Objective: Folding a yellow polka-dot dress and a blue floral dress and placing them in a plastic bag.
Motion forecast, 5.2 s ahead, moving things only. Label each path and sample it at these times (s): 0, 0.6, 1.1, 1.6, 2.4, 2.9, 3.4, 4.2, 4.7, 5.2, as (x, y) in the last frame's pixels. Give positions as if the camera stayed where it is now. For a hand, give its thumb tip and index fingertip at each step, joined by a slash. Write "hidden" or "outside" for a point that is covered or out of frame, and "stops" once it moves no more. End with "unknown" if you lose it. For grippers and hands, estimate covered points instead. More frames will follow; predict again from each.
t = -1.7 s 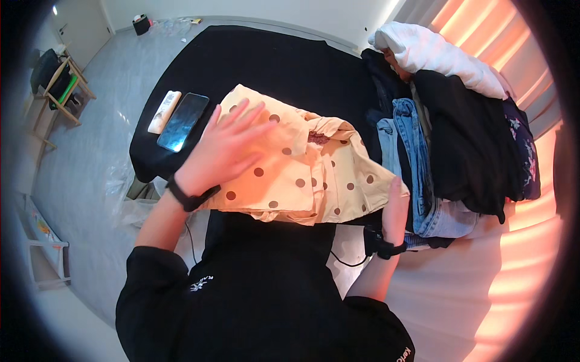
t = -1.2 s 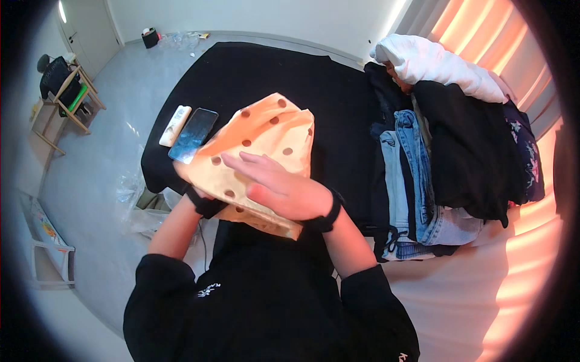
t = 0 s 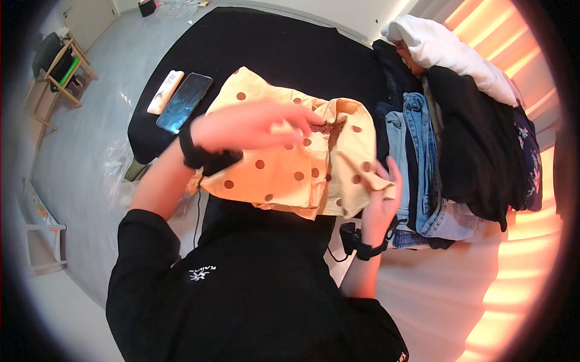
yellow polka-dot dress: (290, 158) (300, 152) (277, 145) (275, 145) (254, 143) (245, 139) (270, 137) (275, 147) (276, 139) (273, 123)
left hand: (299, 139)/(320, 123) (240, 77)/(243, 76) (143, 75)/(141, 78) (144, 98)/(142, 88) (133, 93)/(134, 79) (127, 88)/(131, 76) (306, 126)/(335, 124) (249, 147)/(266, 118) (244, 109)/(238, 94) (249, 102)/(255, 94)
right hand: (377, 181)/(387, 159) (369, 179)/(377, 161) (358, 181)/(372, 160) (367, 171)/(392, 148) (388, 171)/(395, 156) (261, 161)/(255, 143) (309, 102)/(292, 95) (312, 132)/(335, 112) (317, 133)/(324, 113) (324, 120)/(323, 103)

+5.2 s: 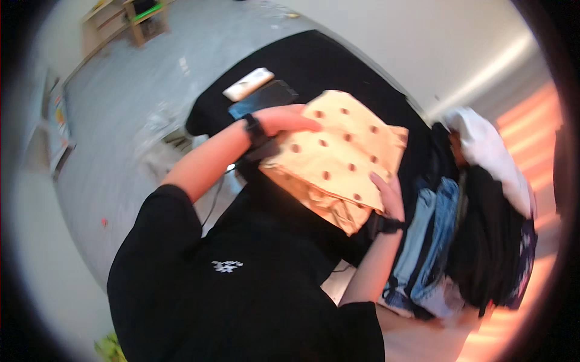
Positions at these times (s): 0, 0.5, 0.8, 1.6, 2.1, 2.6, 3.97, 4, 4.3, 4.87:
yellow polka-dot dress: (335, 158) (274, 148) (190, 193) (184, 169) (180, 152) (192, 161) (174, 153) stops
clear plastic bag: (170, 145) (170, 145) (170, 145) (173, 141) (166, 150) (164, 132) (163, 146) (163, 146) (160, 134) (159, 131)
left hand: (322, 131)/(327, 127) (231, 144)/(249, 110) (172, 190)/(179, 178) (171, 172)/(172, 178) (170, 205)/(172, 208) (159, 150)/(155, 142) (113, 126)/(110, 128) (112, 127)/(110, 128) (108, 126)/(106, 129) (124, 127)/(116, 117)
right hand: (372, 174)/(376, 159) (340, 172)/(343, 152) (207, 184)/(200, 164) (205, 159)/(205, 143) (192, 143)/(201, 130) (199, 159)/(203, 146) (224, 173)/(230, 169) (224, 173)/(230, 170) (177, 131)/(177, 136) (185, 131)/(198, 104)

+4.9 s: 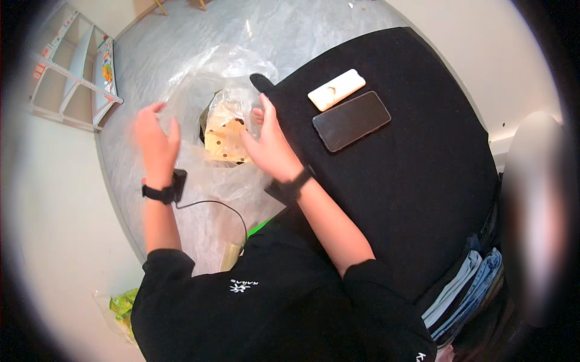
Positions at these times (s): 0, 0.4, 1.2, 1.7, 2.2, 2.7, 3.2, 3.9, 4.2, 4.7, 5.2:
clear plastic bag: (213, 127) (243, 148) stops
left hand: (169, 116)/(157, 103) (244, 141)/(237, 127) (438, 279)/(451, 274) (435, 293)/(447, 299) (431, 279)/(437, 281) (437, 204)/(434, 206) (435, 203)/(432, 205) (435, 202)/(433, 206) (436, 200)/(432, 204) (438, 200)/(434, 204) (447, 148)/(471, 156)
right hand: (246, 129)/(266, 97) (347, 220)/(351, 189) (435, 278)/(437, 280) (424, 289)/(431, 288) (434, 303)/(438, 303) (468, 359)/(484, 357) unknown

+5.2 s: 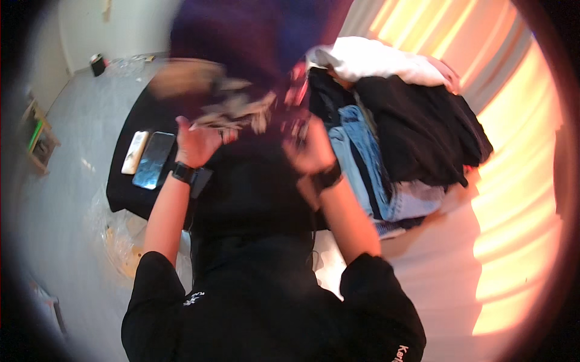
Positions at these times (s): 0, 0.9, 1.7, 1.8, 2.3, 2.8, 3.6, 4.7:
blue floral dress: (249, 72) (218, 143) (253, 144) (258, 148) (258, 164) (258, 164) (248, 52) (229, 98)
left hand: (187, 117)/(221, 99) (178, 118)/(180, 114) (282, 165)/(290, 149) (284, 201)/(298, 184) (231, 164)/(242, 145) (194, 174)/(196, 130) (139, 44)/(138, 25) (165, 78)/(164, 72)
right hand: (282, 126)/(279, 114) (276, 167)/(275, 155) (327, 145)/(306, 135) (346, 150)/(323, 137) (318, 168)/(324, 155) (328, 157)/(334, 150) (337, 89)/(342, 84) (308, 113)/(308, 108)

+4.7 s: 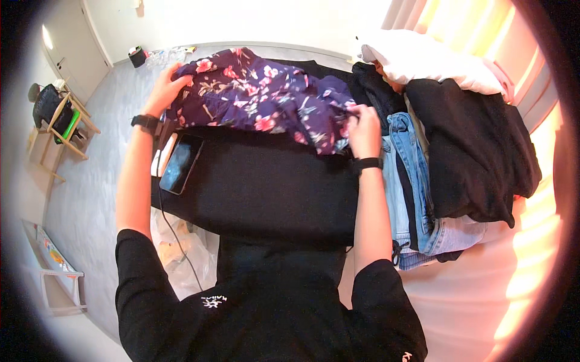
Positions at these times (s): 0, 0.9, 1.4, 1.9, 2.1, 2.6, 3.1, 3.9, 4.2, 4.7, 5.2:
blue floral dress: (263, 98) (267, 114) (258, 162) (261, 178) (265, 171) (267, 161) (259, 164) (258, 175) (259, 180) (257, 188) (252, 192)
left hand: (191, 78)/(190, 71) (219, 123)/(241, 123) (205, 254)/(219, 260) (168, 219)/(178, 221) (189, 110)/(184, 105) (189, 76)/(189, 70) (166, 92)/(167, 82) (215, 250)/(210, 244) (206, 249)/(211, 238) (182, 236)/(190, 235) (174, 257)/(190, 240)
right hand: (352, 117)/(352, 111) (297, 128)/(311, 105) (324, 172)/(319, 163) (352, 203)/(345, 199) (339, 125)/(348, 115) (346, 97)/(347, 84) (352, 98)/(360, 81) (323, 252)/(345, 239) (328, 249)/(343, 242) (341, 252)/(338, 246) (340, 249)/(345, 233)

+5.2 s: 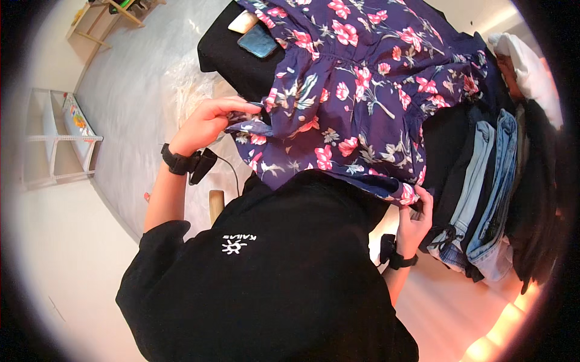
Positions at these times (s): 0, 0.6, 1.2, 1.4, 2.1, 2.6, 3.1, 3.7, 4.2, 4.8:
blue floral dress: (353, 91) (363, 89) (380, 25) (377, 30) (373, 26) (378, 17) (387, 26) (387, 34) (396, 37) (386, 41)
left hand: (221, 128)/(252, 114) (223, 131)/(207, 125) outside outside (309, 2)/outside outside outside (350, 47)/(342, 45) (340, 61)/(344, 51) (339, 61)/(343, 50)
right hand: (400, 201)/(415, 187) (454, 224)/(450, 217) (459, 49)/(474, 60) (434, 68)/(454, 63) (421, 108)/(456, 71) (436, 105)/(452, 81) (470, 100)/(475, 85) (421, 104)/(421, 90) (428, 105)/(425, 95) (435, 108)/(430, 99)

